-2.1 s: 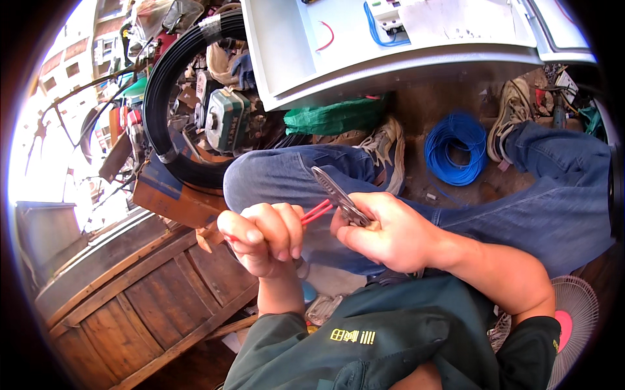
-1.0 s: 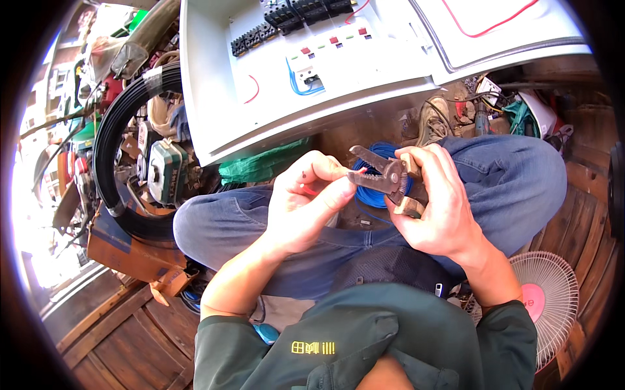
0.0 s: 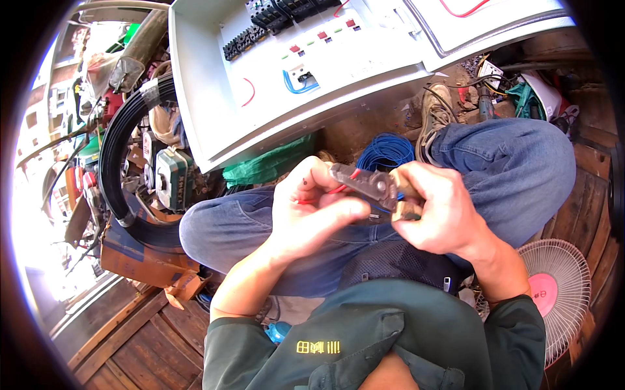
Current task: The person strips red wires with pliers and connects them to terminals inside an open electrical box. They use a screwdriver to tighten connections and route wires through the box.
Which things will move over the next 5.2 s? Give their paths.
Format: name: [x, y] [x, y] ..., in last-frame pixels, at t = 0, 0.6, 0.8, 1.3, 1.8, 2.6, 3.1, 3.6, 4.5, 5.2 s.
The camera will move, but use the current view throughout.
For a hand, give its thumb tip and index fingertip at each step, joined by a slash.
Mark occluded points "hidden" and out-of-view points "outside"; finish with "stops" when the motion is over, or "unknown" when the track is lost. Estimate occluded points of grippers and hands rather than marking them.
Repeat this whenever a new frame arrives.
wire stripper pliers: [381, 187] [418, 165] [413, 150] [389, 173] [384, 178] [380, 183] [376, 191] [394, 157] [427, 140] [395, 172]
short red wire: [327, 193] [323, 174] [319, 165] [334, 157] [340, 160] [340, 161] [331, 168] [329, 167] [355, 185] [336, 168]
short red wire: [317, 199] [331, 186] [322, 177] [345, 171] [347, 173] [348, 176] [339, 182] [320, 178] [357, 190] [344, 187]
left hand: [359, 200]/[338, 195] [351, 169]/[311, 181] [352, 172]/[324, 136] [332, 166]/[349, 155] [342, 185]/[348, 170] [348, 184]/[352, 174] [360, 189]/[325, 190] [364, 189]/[333, 182] [360, 177]/[358, 180] [333, 155]/[331, 151]
right hand: [393, 215]/[398, 188] [395, 179]/[405, 158] [396, 179]/[402, 160] [392, 201]/[399, 160] [393, 203]/[401, 159] [390, 207]/[394, 174] [380, 211]/[386, 186] [366, 188]/[371, 179] [395, 173]/[400, 152] [401, 186]/[403, 159]

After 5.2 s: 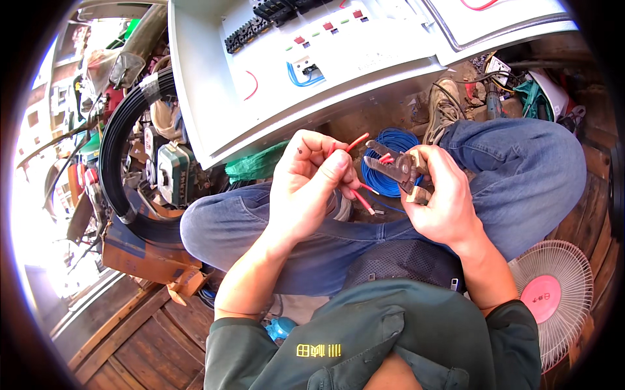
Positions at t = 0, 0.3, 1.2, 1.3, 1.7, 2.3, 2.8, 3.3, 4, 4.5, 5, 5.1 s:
wire stripper pliers: [403, 170] [401, 165] [392, 173] [392, 173] [391, 176] [426, 148] [394, 168] [393, 171] [392, 172] [420, 163] [385, 192] [306, 143]
short red wire: [344, 166] [341, 164] [344, 171] [344, 171] [344, 171] [335, 158] [345, 152] [350, 155] [353, 158] [331, 166] [171, 192] [162, 194]
short red wire: [352, 185] [351, 184] [358, 185] [358, 186] [358, 185] [330, 170] [353, 173] [357, 177] [358, 181] [334, 180] [187, 199] [177, 198]
left hand: [341, 152]/[338, 148] [341, 152]/[348, 147] [352, 171]/[355, 167] [352, 171]/[356, 168] [353, 173]/[352, 171] [372, 173]/[343, 138] [348, 164]/[348, 152] [351, 164]/[354, 158] [355, 172]/[355, 165] [369, 178]/[337, 168] [170, 195]/[173, 177] [151, 194]/[154, 172]
right hand: [410, 185]/[412, 156] [412, 186]/[415, 155] [399, 197]/[406, 160] [399, 197]/[406, 160] [399, 199]/[404, 166] [405, 175]/[413, 157] [400, 196]/[408, 159] [405, 191]/[410, 159] [402, 196]/[407, 164] [400, 183]/[413, 155] [416, 224]/[404, 156] [367, 188]/[338, 99]

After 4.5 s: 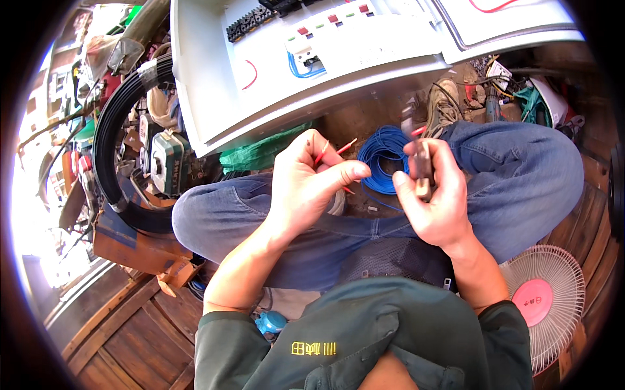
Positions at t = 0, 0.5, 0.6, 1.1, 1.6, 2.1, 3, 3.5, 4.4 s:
wire stripper pliers: [419, 159] [383, 187] [304, 131] [240, 48] hidden hidden hidden [252, 44] [252, 44]
short red wire: [327, 159] [163, 180] [154, 182] [138, 189] [145, 178] [492, 21] [546, 65] [207, 48] [160, 80]
short red wire: [330, 174] [188, 187] [178, 187] [163, 195] [168, 179] [251, 86] [260, 86] stops
left hand: [365, 173]/[333, 162] [162, 183]/[166, 164] [143, 182]/[147, 160] [126, 188]/[135, 160] [132, 177]/[136, 157] [265, 56]/[265, 66] unknown
right hand: [397, 180]/[410, 151] [412, 222]/[402, 152] [364, 182]/[339, 90] [265, 55]/[267, 41] [240, 78]/[245, 71] outside unknown

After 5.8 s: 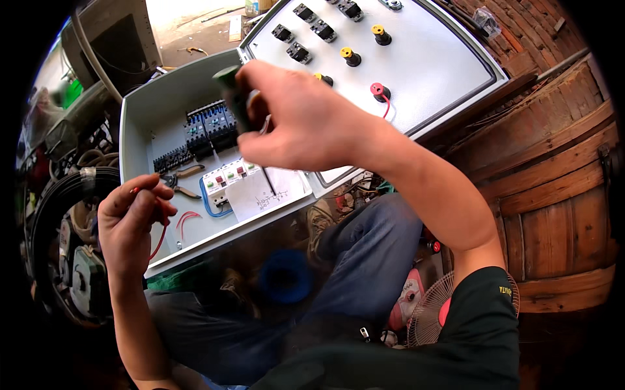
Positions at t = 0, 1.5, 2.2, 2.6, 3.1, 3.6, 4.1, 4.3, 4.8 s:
short red wire: [162, 234] [384, 79] [372, 65] [368, 17] [391, 47] [392, 47] [393, 46] [390, 45] [388, 44]
green-handled screwdriver: [246, 125] [377, 15] [378, 16] [382, 16] [381, 17] [378, 19] stops
left hand: [144, 194]/[154, 176] [398, 60]/[388, 54] [393, 41]/[375, 41] [358, 27]/[352, 23] [384, 57]/[370, 52] [396, 54]/[382, 58] [397, 54]/[382, 59] [395, 52]/[380, 58] [394, 51]/[378, 55]
right hand: [245, 136]/[247, 104] outside outside outside outside outside outside outside outside

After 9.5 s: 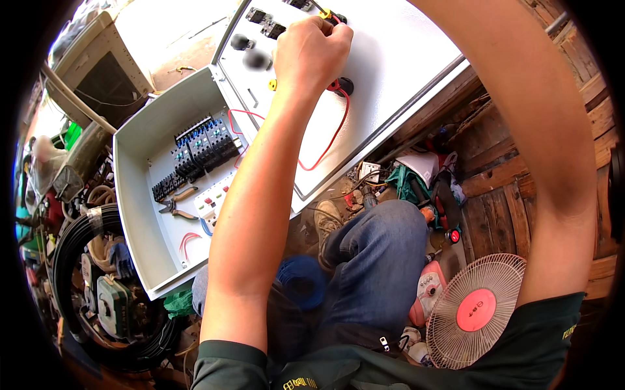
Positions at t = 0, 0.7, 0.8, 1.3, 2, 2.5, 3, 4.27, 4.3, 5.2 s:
left hand: [339, 31]/[335, 39] [342, 30]/[331, 34] [342, 30]/[330, 35] [344, 32]/[337, 39] [346, 32]/[343, 43] [347, 28]/[340, 44] [351, 26]/[341, 38] [346, 29]/[336, 44] stops

